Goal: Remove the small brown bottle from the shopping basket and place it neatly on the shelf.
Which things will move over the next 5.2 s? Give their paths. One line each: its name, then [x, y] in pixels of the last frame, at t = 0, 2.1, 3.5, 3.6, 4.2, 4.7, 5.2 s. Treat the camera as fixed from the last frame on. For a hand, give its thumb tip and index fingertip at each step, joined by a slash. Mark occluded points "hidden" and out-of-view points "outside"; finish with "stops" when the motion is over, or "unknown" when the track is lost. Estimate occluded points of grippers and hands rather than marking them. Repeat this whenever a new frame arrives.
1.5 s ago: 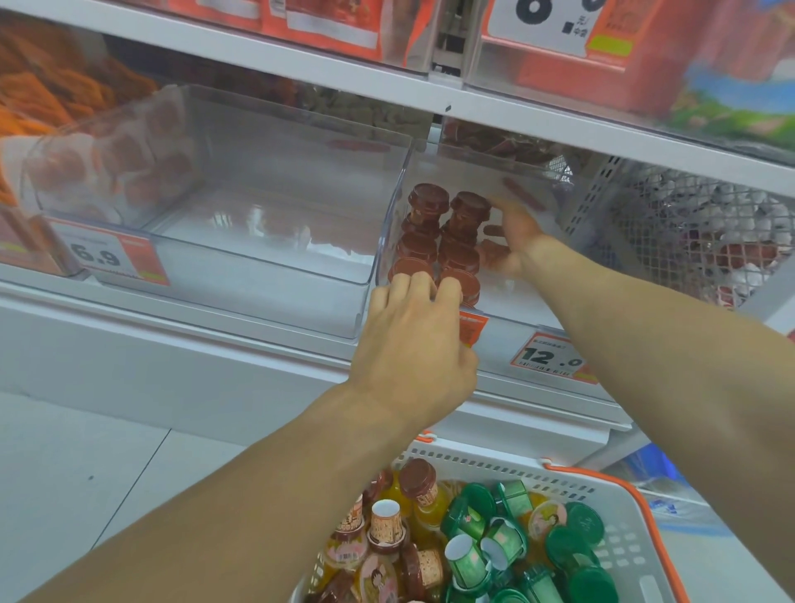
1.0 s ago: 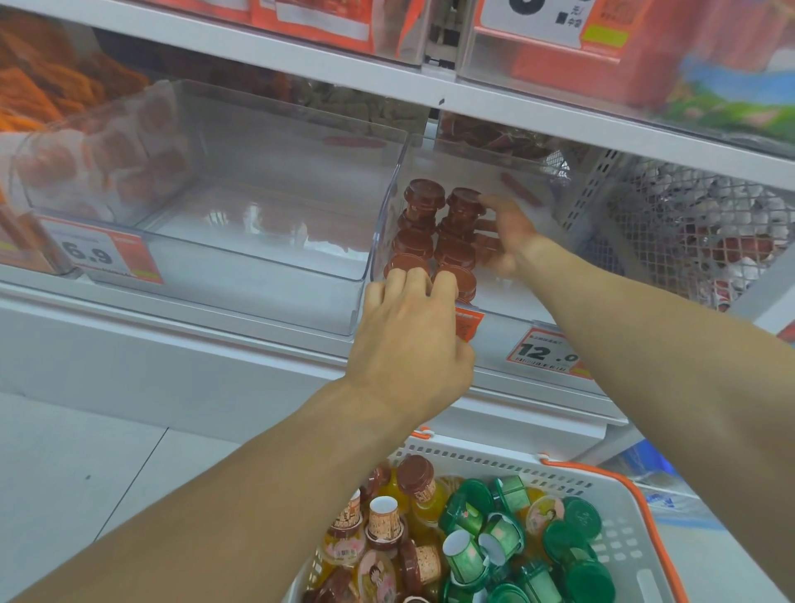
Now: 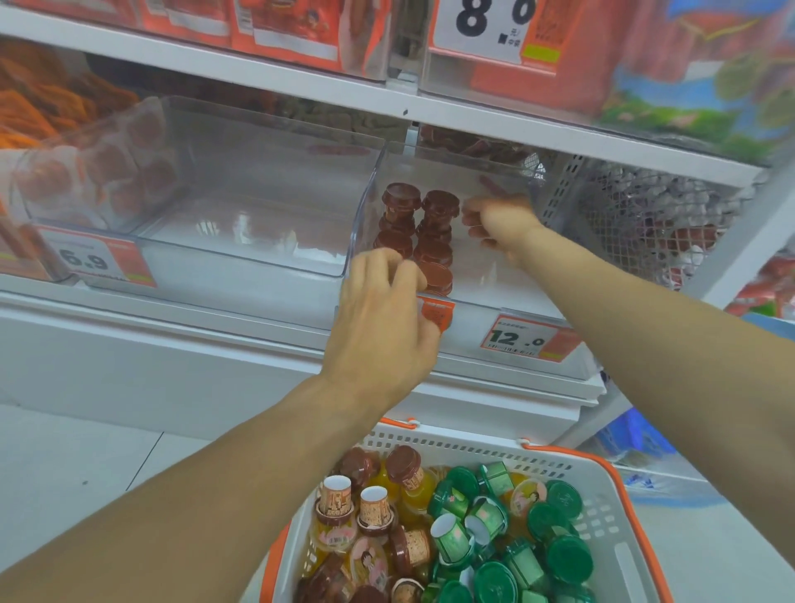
small brown cup-shaped bottle: [411, 550] [421, 366] [440, 284] [433, 270] [408, 224] [396, 226] [394, 222]
small brown cup-shaped bottle: hidden [381, 418] [405, 333] [403, 321] [396, 319] [405, 325] [397, 294]
left hand: [419, 315]/[419, 290] [429, 385]/[429, 391] [445, 295]/[427, 285] [438, 284]/[419, 273] [401, 274]/[376, 278] [409, 283]/[386, 284] [384, 263]/[416, 279]
right hand: [467, 205]/[472, 192] [438, 347]/[412, 347] [472, 308]/[440, 249] [464, 272]/[438, 239] [402, 213]/[408, 204] [382, 216]/[392, 210] [407, 263]/[400, 251]

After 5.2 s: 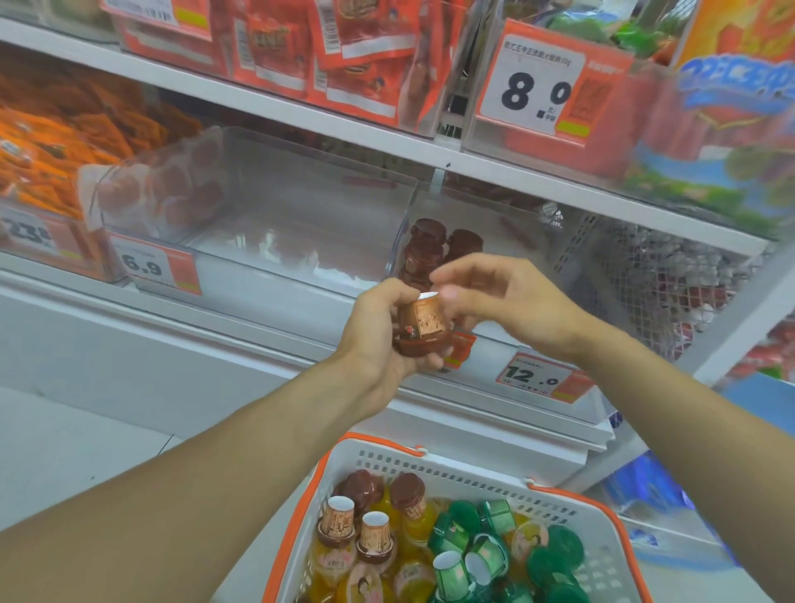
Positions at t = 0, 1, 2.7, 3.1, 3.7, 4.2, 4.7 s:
small brown cup-shaped bottle: [424, 324] [455, 277] [463, 268] stops
small brown cup-shaped bottle: hidden hidden hidden hidden outside [451, 450] [485, 389]
small brown cup-shaped bottle: hidden hidden hidden outside outside [386, 494] [426, 444]
left hand: [419, 296]/[447, 312] [440, 258]/[472, 294] outside/[337, 560] outside [367, 602]/outside [398, 447]/[413, 478] [474, 389]/[465, 417]
right hand: [441, 297]/[433, 286] [465, 252]/[467, 258] outside outside outside [439, 486]/[441, 432] [474, 430]/[486, 366]

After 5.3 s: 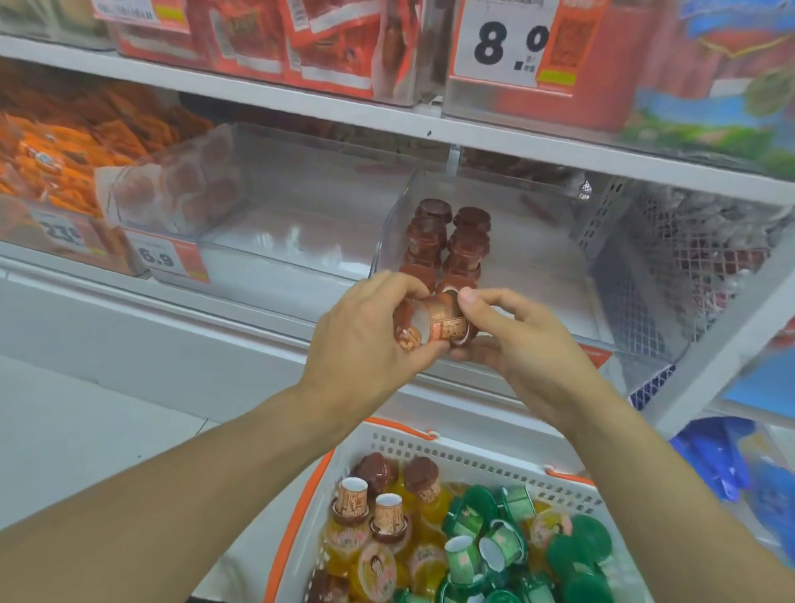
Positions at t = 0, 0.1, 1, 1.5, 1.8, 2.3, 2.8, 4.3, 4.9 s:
small brown cup-shaped bottle: [445, 318] [439, 300] [418, 262] stops
small brown cup-shaped bottle: [409, 331] [404, 320] [438, 370] [420, 339] [459, 317] [460, 276] [457, 274] [467, 272] [467, 272]
left hand: [448, 346]/[425, 295] [452, 325]/[419, 272] [443, 338]/[441, 352] [411, 277]/[456, 315] [443, 291]/[457, 319] [430, 289]/[443, 315] [453, 354]/[455, 374] outside/[365, 574] outside/[339, 586]
right hand: [459, 297]/[449, 310] [457, 294]/[446, 289] [421, 270]/[414, 249] [422, 333]/[415, 294] [481, 300]/[456, 301] [463, 265]/[476, 257] [455, 260]/[474, 264] outside [429, 566]/[434, 583]

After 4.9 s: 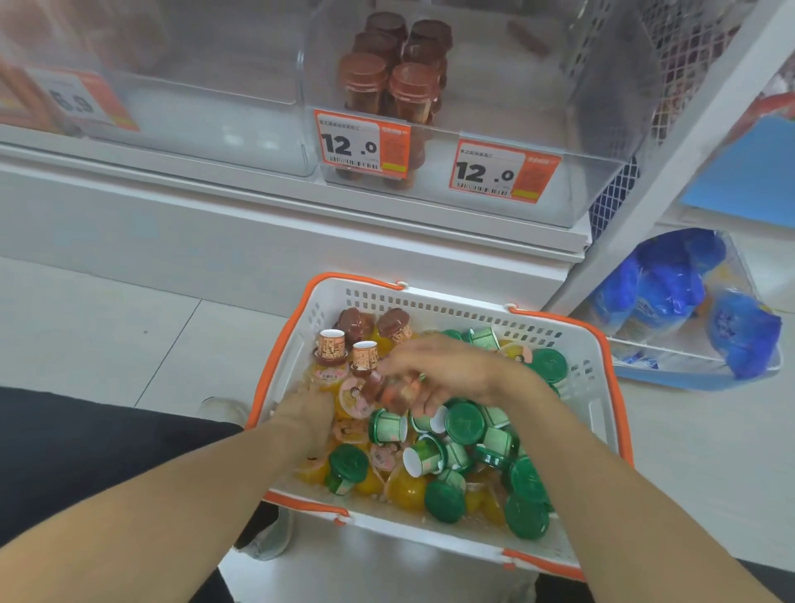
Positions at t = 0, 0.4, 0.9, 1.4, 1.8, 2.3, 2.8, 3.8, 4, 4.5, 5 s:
small brown cup-shaped bottle: [395, 390] [450, 249] [427, 190] [369, 74] [361, 94] [352, 99] [342, 90] hidden hidden hidden [347, 97]
small brown cup-shaped bottle: hidden [367, 310] [355, 220] [300, 141] [272, 165] [302, 176] [289, 125] [339, 77] [360, 70] [376, 63] [404, 96]
left hand: [326, 432]/[325, 411] [376, 320]/[401, 317] [401, 177]/[421, 238] [331, 92]/[348, 148] [286, 137]/[306, 174] [322, 124]/[327, 167] [336, 134]/[299, 126] [366, 103]/[326, 11] [370, 112]/[342, 52] [362, 109]/[336, 57] [359, 149]/[352, 102]
right hand: [376, 366]/[384, 382] [478, 228]/[432, 235] [461, 129]/[429, 158] [376, 46]/[382, 45] [348, 81]/[365, 67] [343, 89]/[352, 88] [342, 50]/[345, 65] [337, 63]/[343, 53] [372, 89]/[359, 40] [384, 6]/[377, 51] [387, 65]/[418, 72]

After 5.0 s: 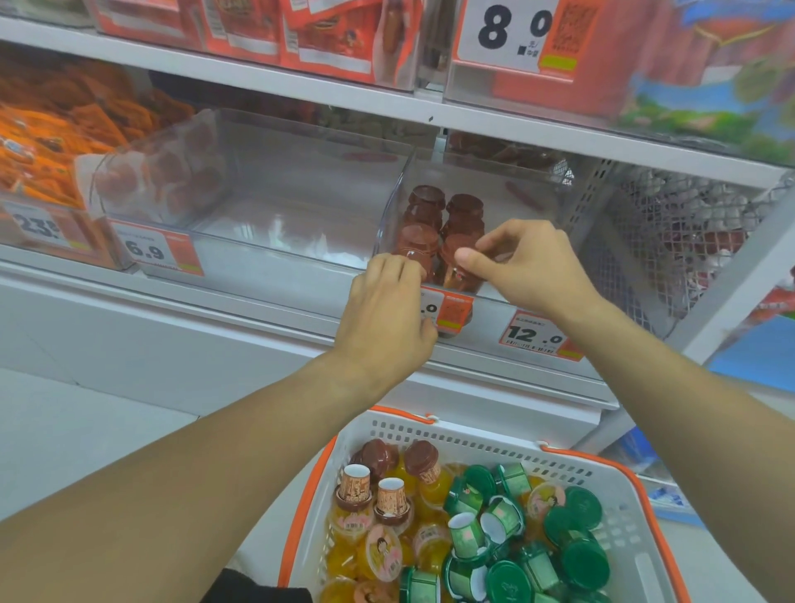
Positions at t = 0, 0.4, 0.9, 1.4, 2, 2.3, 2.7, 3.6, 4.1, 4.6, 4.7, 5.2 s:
small brown cup-shaped bottle: [422, 460] [422, 460] [422, 460] [422, 460] [421, 459] [417, 495] [434, 460] [505, 326] [444, 266] [425, 204] [424, 200] [423, 191]
small brown cup-shaped bottle: [354, 486] [354, 486] [354, 486] [354, 486] [361, 503] [364, 511] [375, 487] [460, 379] [431, 341] [422, 321] [422, 320] [411, 299]
left hand: [428, 314]/[422, 274] [428, 316]/[423, 275] [423, 322]/[422, 275] [432, 441]/[428, 439] [371, 487]/[363, 450] [376, 494]/[363, 490] [389, 465]/[400, 486] [498, 314]/[509, 353] [447, 279]/[424, 287] [406, 294]/[431, 305] [405, 292]/[429, 304] [386, 281]/[416, 280]
right hand: [457, 249]/[478, 252] [458, 266]/[469, 272] [457, 265]/[470, 269] [466, 436]/[466, 460] [415, 481]/[416, 455] [411, 519]/[414, 492] [428, 433]/[441, 427] [514, 304]/[489, 293] [453, 238]/[445, 247] [426, 177]/[433, 189] [423, 176]/[432, 186] [428, 175]/[425, 186]

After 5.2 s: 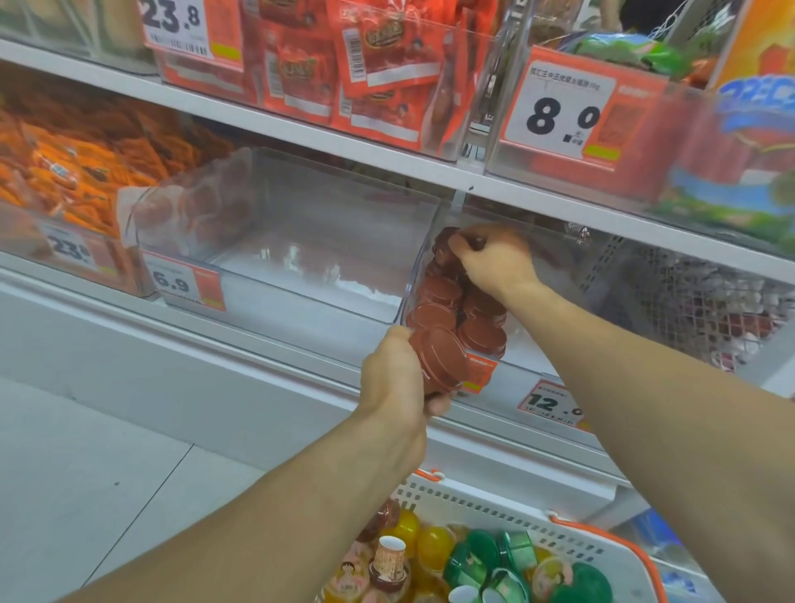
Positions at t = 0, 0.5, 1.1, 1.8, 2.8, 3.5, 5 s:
small brown cup-shaped bottle: [436, 361] [433, 349] [475, 325] [447, 277] [454, 279] stops
small brown cup-shaped bottle: [388, 562] [388, 562] [388, 562] [388, 562] [388, 562] [388, 568] [498, 451]
small brown cup-shaped bottle: [381, 517] [381, 517] [381, 517] [381, 517] [381, 517] [386, 517] [438, 533]
left hand: [413, 343]/[445, 346] [410, 333]/[451, 333] [488, 350]/[462, 296] [478, 380]/[461, 356] outside/[365, 594] [376, 538]/[380, 485] [474, 429]/[461, 535]
right hand: [457, 234]/[452, 243] [458, 344]/[439, 328] [490, 286]/[467, 324] [447, 268]/[457, 257] [424, 593]/[422, 584] [402, 598]/[394, 549] [519, 442]/[472, 446]

